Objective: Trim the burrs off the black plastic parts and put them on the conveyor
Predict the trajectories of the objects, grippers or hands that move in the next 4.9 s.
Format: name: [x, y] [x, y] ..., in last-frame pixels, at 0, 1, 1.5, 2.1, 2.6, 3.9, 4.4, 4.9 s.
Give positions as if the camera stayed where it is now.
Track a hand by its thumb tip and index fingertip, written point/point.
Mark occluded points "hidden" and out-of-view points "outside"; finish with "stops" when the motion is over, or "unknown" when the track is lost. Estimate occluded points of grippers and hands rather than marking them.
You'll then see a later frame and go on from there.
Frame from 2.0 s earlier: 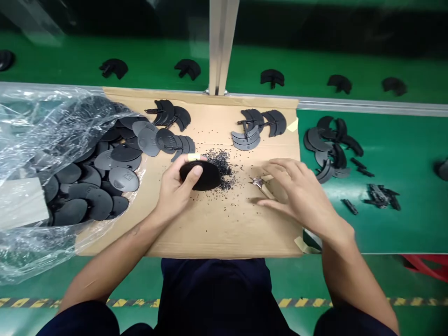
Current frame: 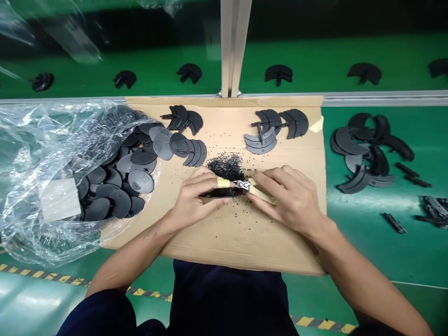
yellow-handled cutters: [253, 189] [268, 190] [258, 193] [257, 195] [262, 181] hidden [273, 176] [271, 180]
black oval plastic part: [221, 192] [227, 188] [231, 195] [231, 197] [228, 182] [128, 65] stops
black curved plastic part with stem: [125, 78] [125, 78] [125, 78] [125, 78] [125, 78] [125, 78] [125, 78] [102, 56]
left hand: [235, 197]/[237, 185] [227, 190]/[231, 179] [225, 192]/[234, 183] [226, 195]/[235, 187] [224, 184]/[229, 174] unknown
right hand: [249, 189]/[251, 176] [258, 193]/[256, 176] [252, 198]/[249, 178] [253, 201]/[248, 184] [255, 186]/[257, 169] unknown

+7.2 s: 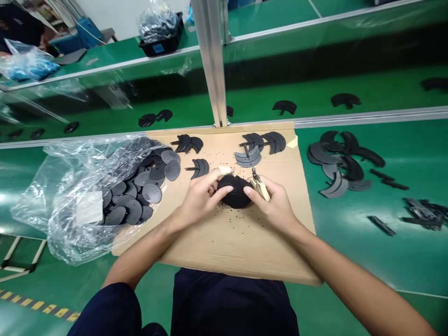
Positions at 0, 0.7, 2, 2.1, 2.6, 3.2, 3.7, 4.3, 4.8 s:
yellow-handled cutters: [260, 186] [257, 187] [256, 203] [257, 202] [255, 204] [254, 202] [252, 213] [255, 207] [248, 194]
black curved plastic part with stem: [237, 192] [233, 192] [232, 196] [231, 196] [229, 197] [226, 210] [226, 223] [228, 200] [223, 193]
black plastic disc: [232, 190] [230, 192] [230, 198] [229, 199] [228, 200] [227, 214] [230, 225] [228, 203] [223, 195]
left hand: [231, 186]/[231, 170] [231, 186]/[232, 170] [235, 197]/[240, 184] [235, 197]/[239, 185] [236, 197]/[238, 186] [231, 201]/[234, 203] [236, 213]/[234, 214] [225, 204]/[237, 196] [231, 196]/[233, 186]
right hand: [242, 183]/[248, 188] [241, 186]/[243, 188] [245, 199]/[236, 194] [245, 199]/[235, 193] [245, 199]/[235, 195] [235, 206]/[233, 200] [236, 211]/[235, 212] [241, 200]/[237, 199] [247, 191]/[238, 185]

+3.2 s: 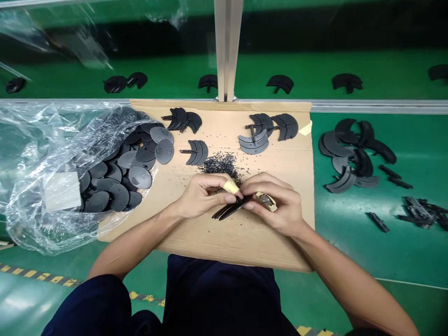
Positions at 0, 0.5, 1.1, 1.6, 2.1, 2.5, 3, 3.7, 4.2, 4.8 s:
yellow-handled cutters: [266, 201] [261, 211] [265, 205] [254, 186] [253, 187] [253, 188] [255, 179] [271, 188] [254, 188] [253, 189]
black curved plastic part with stem: [231, 207] [230, 221] [233, 195] [227, 184] [226, 186] [227, 188] [223, 181] [230, 181] [235, 189] [237, 190]
black plastic disc: [232, 210] [234, 223] [232, 197] [226, 186] [225, 187] [226, 189] [222, 183] [230, 182] [234, 191] [235, 192]
left hand: [239, 199]/[240, 199] [243, 212]/[239, 211] [232, 202]/[244, 190] [236, 189]/[239, 178] [237, 190]/[238, 181] [239, 189]/[239, 182] [233, 181]/[236, 170] [226, 182]/[237, 172] [231, 188]/[240, 178] [233, 192]/[241, 181]
right hand: [242, 203]/[241, 196] [243, 208]/[241, 209] [248, 195]/[244, 194] [253, 183]/[243, 175] [251, 183]/[241, 176] [253, 185]/[246, 184] [257, 178]/[248, 171] [256, 185]/[249, 179] [257, 183]/[245, 175] [262, 178]/[250, 177]

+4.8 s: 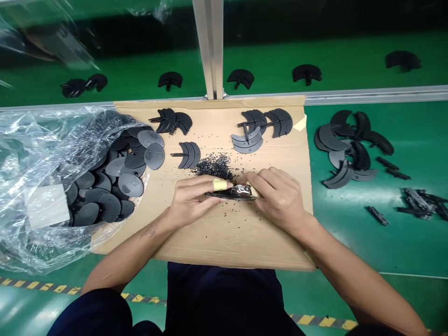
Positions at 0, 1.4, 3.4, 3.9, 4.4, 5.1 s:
yellow-handled cutters: [247, 190] [255, 203] [265, 185] [250, 204] [271, 186] [263, 182]
black curved plastic part with stem: [230, 194] [229, 192] [103, 84] stops
black curved plastic part with stem: [97, 82] [97, 82] [80, 24] [211, 205] [236, 220] [242, 201]
black plastic disc: [228, 196] [228, 194] [103, 84] stops
black plastic disc: [154, 156] [154, 156] [154, 156] [154, 156] [157, 151] [222, 186]
left hand: [227, 195]/[234, 185] [223, 190]/[229, 179] [85, 45]/[88, 51] [198, 179]/[196, 176] [155, 151]/[154, 143] [220, 178]/[216, 179]
right hand: [256, 179]/[244, 178] [251, 189]/[243, 190] [265, 172]/[249, 156] [249, 191]/[235, 195] [244, 184]/[260, 192] [240, 187]/[236, 175]

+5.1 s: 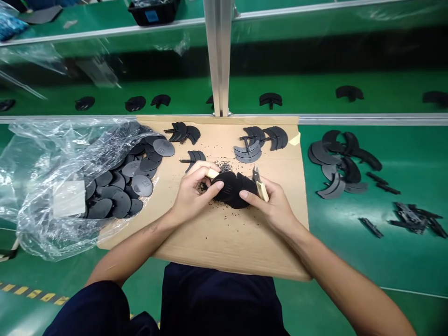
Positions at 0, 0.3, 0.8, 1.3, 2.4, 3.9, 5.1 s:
yellow-handled cutters: [260, 185] [255, 186] [256, 189] [255, 194] [254, 205] [245, 196] [250, 197]
black curved plastic part with stem: [239, 190] [232, 190] [233, 191] [231, 191] [225, 197] [222, 193] [222, 191]
black plastic disc: [224, 187] [223, 190] [228, 190] [228, 193] [226, 201] [221, 195] [221, 193]
left hand: [223, 180]/[219, 181] [223, 183]/[217, 181] [226, 185]/[220, 182] [228, 189]/[226, 186] [229, 199]/[238, 189] [229, 199]/[232, 189] [227, 194]/[225, 185]
right hand: [240, 186]/[237, 179] [233, 191]/[237, 187] [233, 190]/[236, 187] [234, 193]/[238, 185] [237, 201]/[233, 197] [246, 187]/[240, 184] [240, 193]/[236, 191]

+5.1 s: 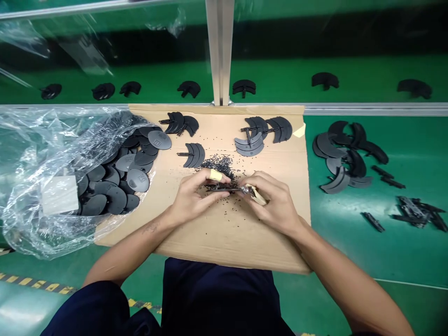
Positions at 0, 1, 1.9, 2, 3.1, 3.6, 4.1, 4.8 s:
yellow-handled cutters: [253, 193] [248, 194] [245, 187] [254, 184] hidden [262, 175] [247, 205] [251, 197]
black curved plastic part with stem: [224, 188] [231, 196] [233, 193] [221, 189] [152, 80] [143, 83] stops
black curved plastic part with stem: [130, 88] [130, 88] [130, 88] [130, 88] [130, 88] outside [232, 185] [230, 181]
black plastic disc: [223, 189] [230, 197] [231, 194] [220, 191] [152, 80] [143, 83] stops
left hand: [229, 190]/[226, 181] [227, 197]/[233, 187] [232, 197]/[238, 187] [224, 190]/[225, 184] [149, 94]/[153, 82] [116, 80]/[117, 78] [216, 184]/[212, 186] [138, 148]/[148, 149]
right hand: [243, 189]/[238, 187] [248, 184]/[239, 179] [259, 181]/[247, 178] [257, 180]/[248, 174] unknown

